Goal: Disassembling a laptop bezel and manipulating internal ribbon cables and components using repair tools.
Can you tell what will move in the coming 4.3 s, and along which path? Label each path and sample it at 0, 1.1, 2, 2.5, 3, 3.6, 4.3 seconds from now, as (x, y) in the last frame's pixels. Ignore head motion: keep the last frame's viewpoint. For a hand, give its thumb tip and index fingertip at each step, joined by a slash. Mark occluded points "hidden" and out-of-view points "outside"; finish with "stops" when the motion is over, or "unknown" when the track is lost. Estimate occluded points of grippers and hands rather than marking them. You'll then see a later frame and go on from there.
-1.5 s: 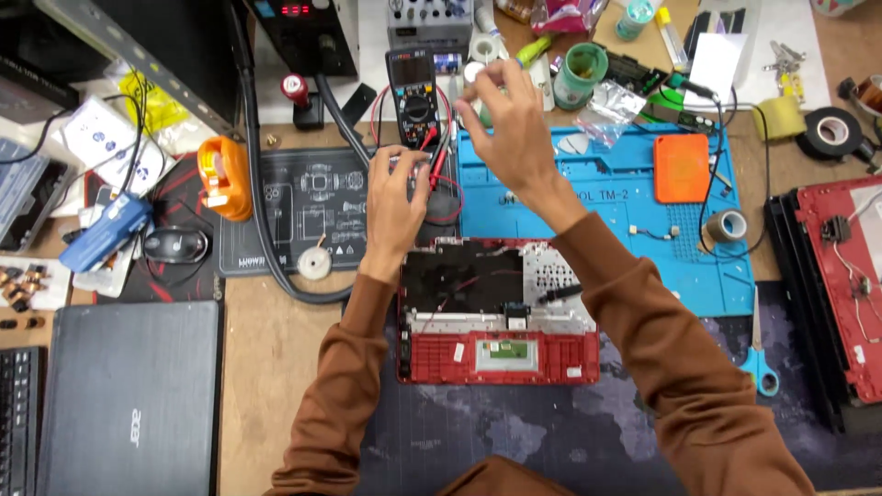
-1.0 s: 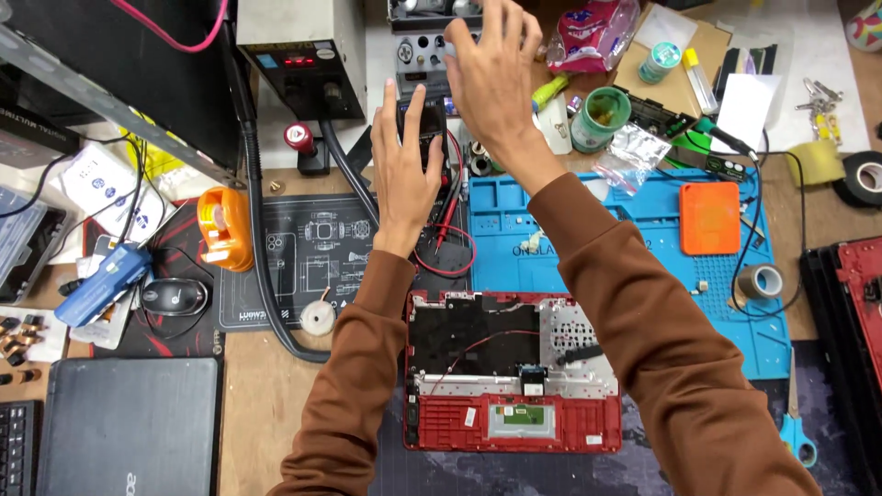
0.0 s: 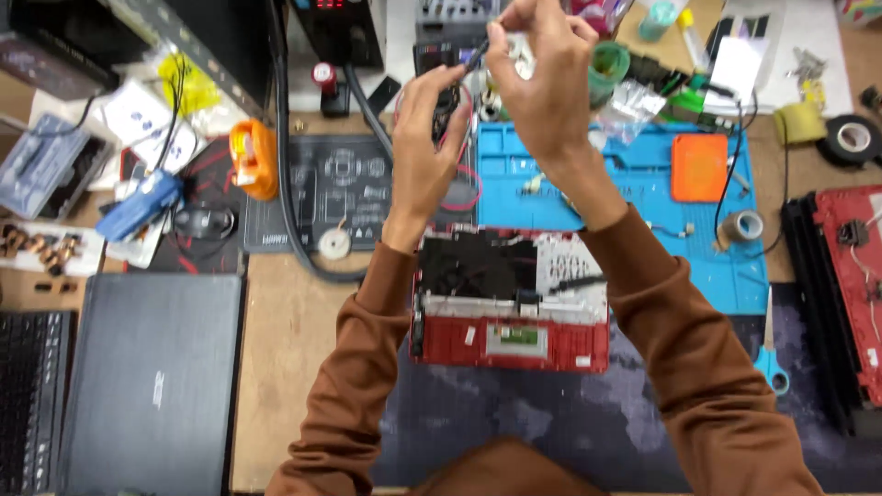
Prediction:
metal tweezers: (473, 61) (469, 307) (474, 310) (470, 316) (471, 320) (463, 339) (484, 315)
left hand: (464, 103)/(465, 71) (435, 296)/(450, 283) (427, 328)/(427, 310) (419, 332)/(428, 322) (416, 330)/(429, 326) (411, 330)/(430, 327) (417, 332)/(437, 327)
right hand: (494, 29)/(501, 30) (455, 319)/(462, 296) (468, 315)/(466, 306) (462, 320)/(458, 313) (458, 322)/(452, 318) (451, 337)/(445, 333) (482, 318)/(479, 313)

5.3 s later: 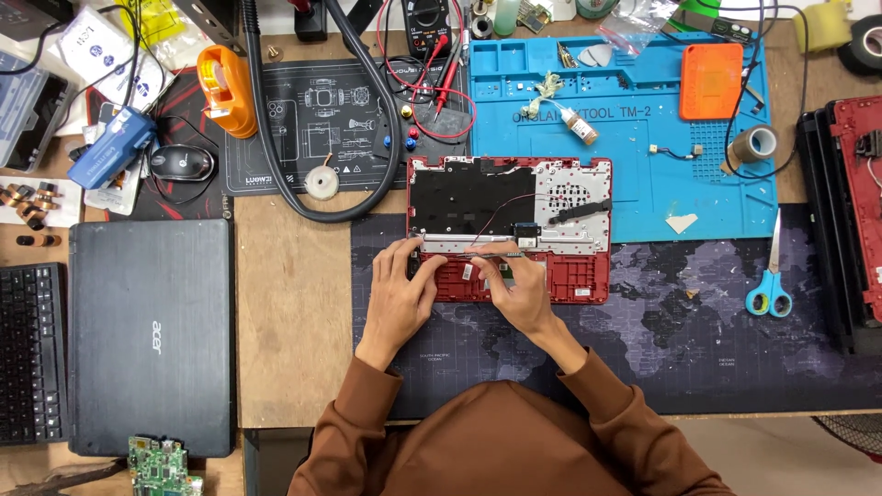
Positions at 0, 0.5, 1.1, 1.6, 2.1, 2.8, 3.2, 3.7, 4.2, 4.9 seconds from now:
metal tweezers: (482, 255) (508, 253) (504, 254) (507, 264) (517, 261) (535, 243) (558, 235) (552, 229) (559, 245) (565, 249)
left hand: (428, 272)/(444, 259) (432, 267)/(442, 261) (441, 273)/(448, 263) (446, 280)/(461, 262) (451, 279)/(466, 260) (465, 270)/(481, 253) (463, 272)/(480, 255) (462, 272)/(481, 255) (463, 272)/(482, 254) (473, 273)/(502, 255)
right hand: (475, 258)/(474, 254) (497, 254)/(495, 247) (494, 256)/(493, 253) (491, 261)/(491, 258) (503, 259)/(503, 256) (522, 246)/(527, 240) (532, 233)/(536, 231) (526, 228)/(534, 227) (540, 244)/(541, 245) (550, 250)/(551, 247)

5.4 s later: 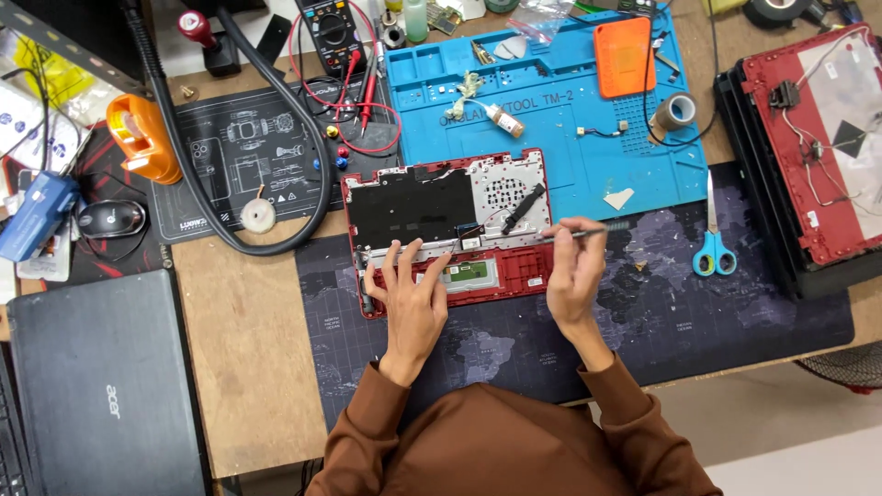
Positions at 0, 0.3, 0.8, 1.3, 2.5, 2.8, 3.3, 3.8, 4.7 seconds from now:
metal tweezers: (584, 231) (534, 214) (546, 231) (563, 237) (579, 231) (583, 225) (501, 249) (512, 249) (518, 255)
black laptop speaker with red wire: (524, 207) (522, 209) (526, 234) (542, 252) (553, 242) (547, 242) stops
right hand: (566, 229)/(562, 225) (529, 223)/(521, 201) (525, 234)/(518, 227) (547, 251)/(542, 238) (558, 242)/(555, 233) (556, 235)/(567, 229) (492, 256)/(490, 243) (496, 251)/(498, 246) (508, 255)/(514, 253)

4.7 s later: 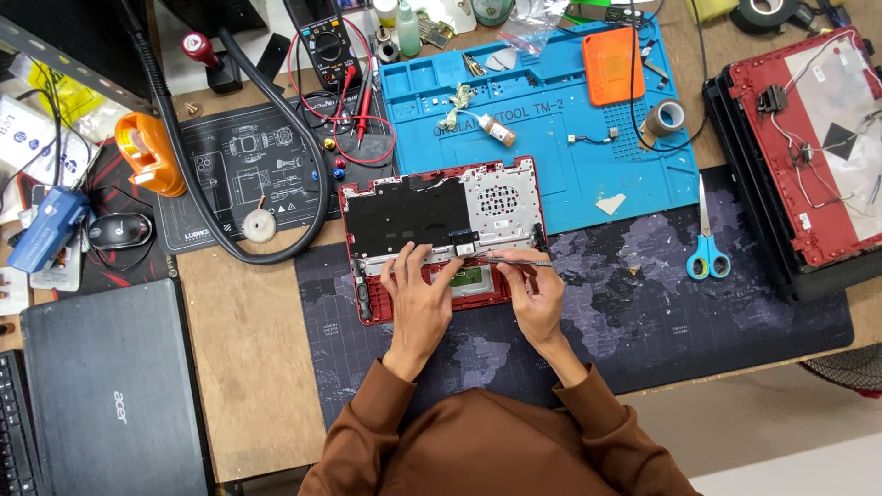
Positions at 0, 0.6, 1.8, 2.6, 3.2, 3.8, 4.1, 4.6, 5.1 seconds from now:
metal tweezers: (510, 260) (514, 262) (512, 263) (517, 270) (513, 267) (523, 250) (524, 245) (510, 264) (509, 268)
right hand: (500, 261)/(506, 259) (502, 260)/(506, 259) (502, 261)/(506, 261) (495, 266)/(501, 265) (497, 264)/(503, 264) (506, 254)/(514, 250) (510, 250)/(517, 245) (492, 261)/(497, 261) (491, 263)/(495, 264)

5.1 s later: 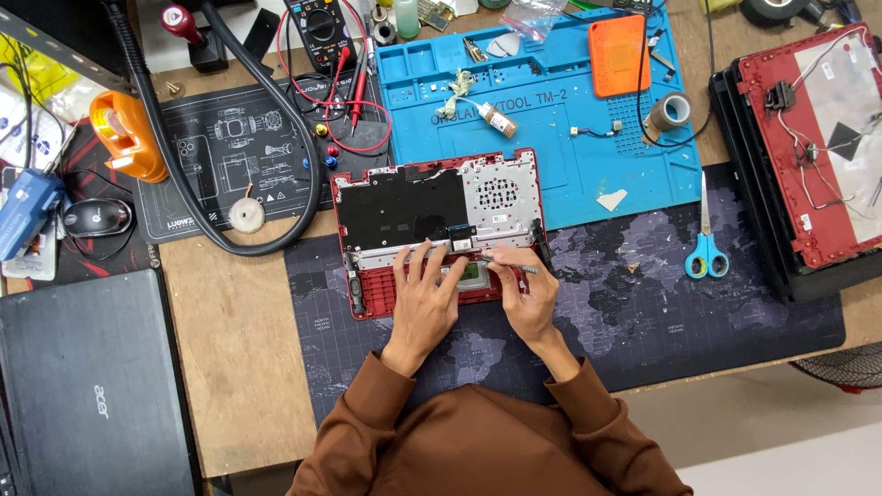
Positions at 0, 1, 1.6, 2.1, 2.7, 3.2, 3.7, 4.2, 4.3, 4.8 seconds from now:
metal tweezers: (507, 265) (510, 263) (513, 260) (509, 262) (510, 263) (500, 278) (565, 242) (505, 250) (500, 248) (498, 254)
left hand: (447, 277)/(465, 261) (442, 277)/(460, 260) (446, 277)/(464, 261) (443, 277)/(455, 258) (443, 278)/(455, 260) (443, 278)/(457, 259) (456, 278)/(473, 255) (461, 277)/(478, 253) stops
right hand: (489, 259)/(493, 261) (499, 260)/(505, 260) (501, 258)/(506, 257) (496, 259)/(501, 258) (493, 260)/(500, 258) (483, 271)/(482, 271) (548, 252)/(545, 239) (504, 257)/(506, 250) (504, 254)/(503, 250) (510, 256)/(498, 256)

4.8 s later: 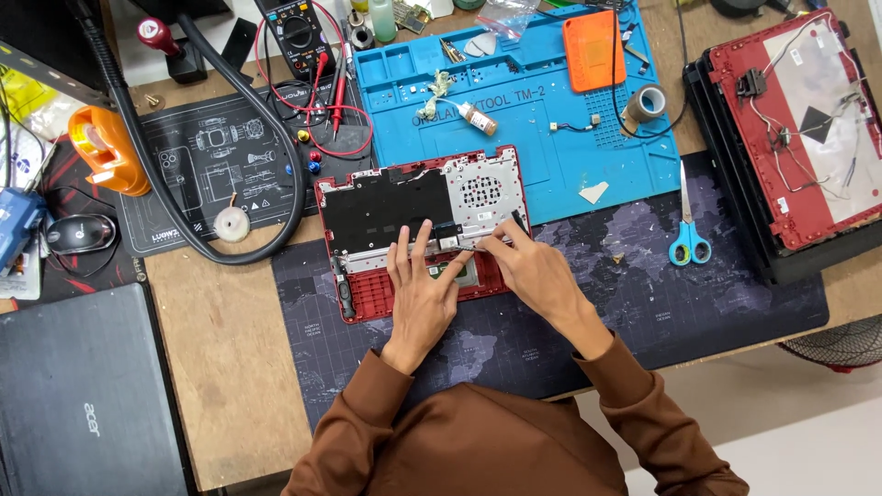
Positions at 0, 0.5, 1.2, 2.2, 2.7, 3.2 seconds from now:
metal tweezers: (485, 249) (482, 252) (537, 236) (541, 239) stops
black laptop speaker with red wire: (518, 220) (518, 220) (543, 238) (546, 242) (541, 239) (548, 245)
left hand: (450, 275)/(470, 253) (450, 276)/(472, 253) (449, 271)/(487, 251) (450, 273)/(486, 251) (451, 273)/(487, 251) (466, 279)/(493, 252)
right hand: (497, 251)/(485, 252) (497, 256)/(489, 252) (524, 250)/(529, 229) (520, 249)/(535, 249) stops

